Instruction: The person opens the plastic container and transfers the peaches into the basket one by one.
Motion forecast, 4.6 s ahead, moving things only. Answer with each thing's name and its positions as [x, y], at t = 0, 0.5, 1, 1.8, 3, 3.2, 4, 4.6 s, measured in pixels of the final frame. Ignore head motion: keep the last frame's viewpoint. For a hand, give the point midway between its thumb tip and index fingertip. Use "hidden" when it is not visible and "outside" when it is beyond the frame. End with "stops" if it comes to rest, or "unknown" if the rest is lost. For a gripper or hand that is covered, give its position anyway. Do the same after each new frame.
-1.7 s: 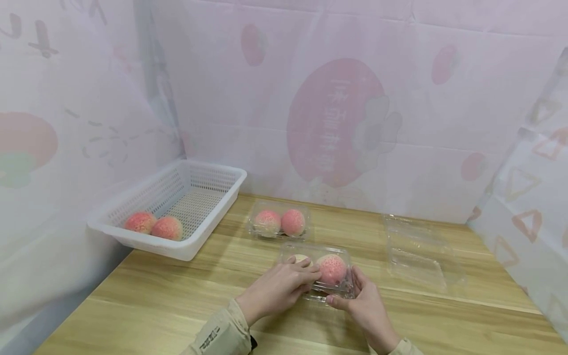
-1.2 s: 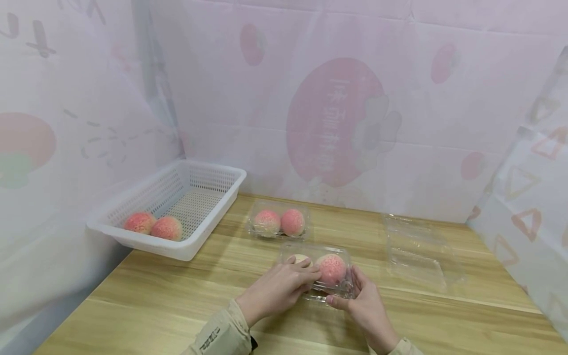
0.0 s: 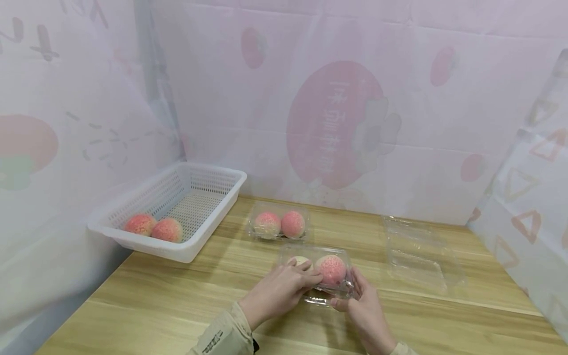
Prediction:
left hand: [311, 281] [312, 282] [312, 282] [313, 282] [310, 259] stops

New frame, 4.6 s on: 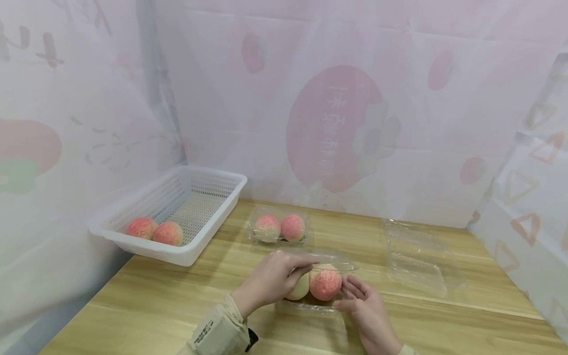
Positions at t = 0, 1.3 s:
left hand: [311, 263] [310, 231]

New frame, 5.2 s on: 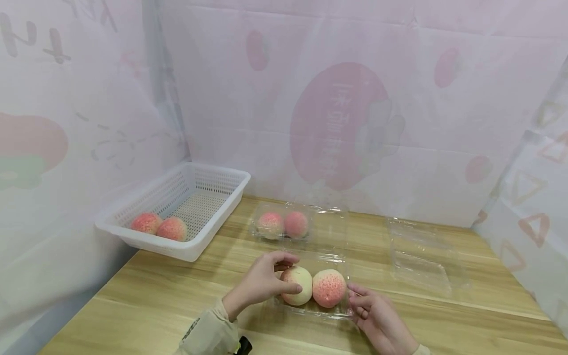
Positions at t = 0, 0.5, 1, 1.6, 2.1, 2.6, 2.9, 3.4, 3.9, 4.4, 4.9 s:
left hand: [294, 274] [294, 279] [295, 284] [297, 287] [296, 287] [297, 287] [296, 286] [296, 283] [296, 283] [295, 282] [293, 278]

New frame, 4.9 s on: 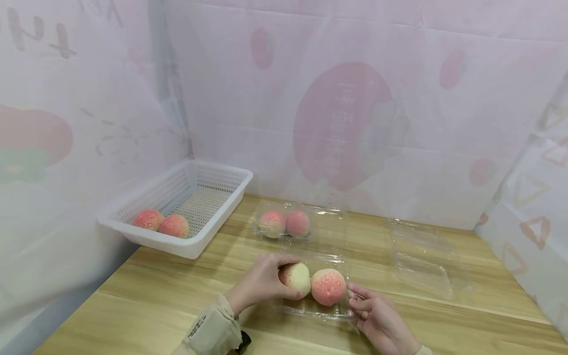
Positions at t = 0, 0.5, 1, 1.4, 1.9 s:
pale yellow and pink peach: [295, 280] [295, 275] [296, 272] [297, 270] [297, 265]
left hand: [295, 277] [295, 272] [294, 268] [294, 265] [292, 258]

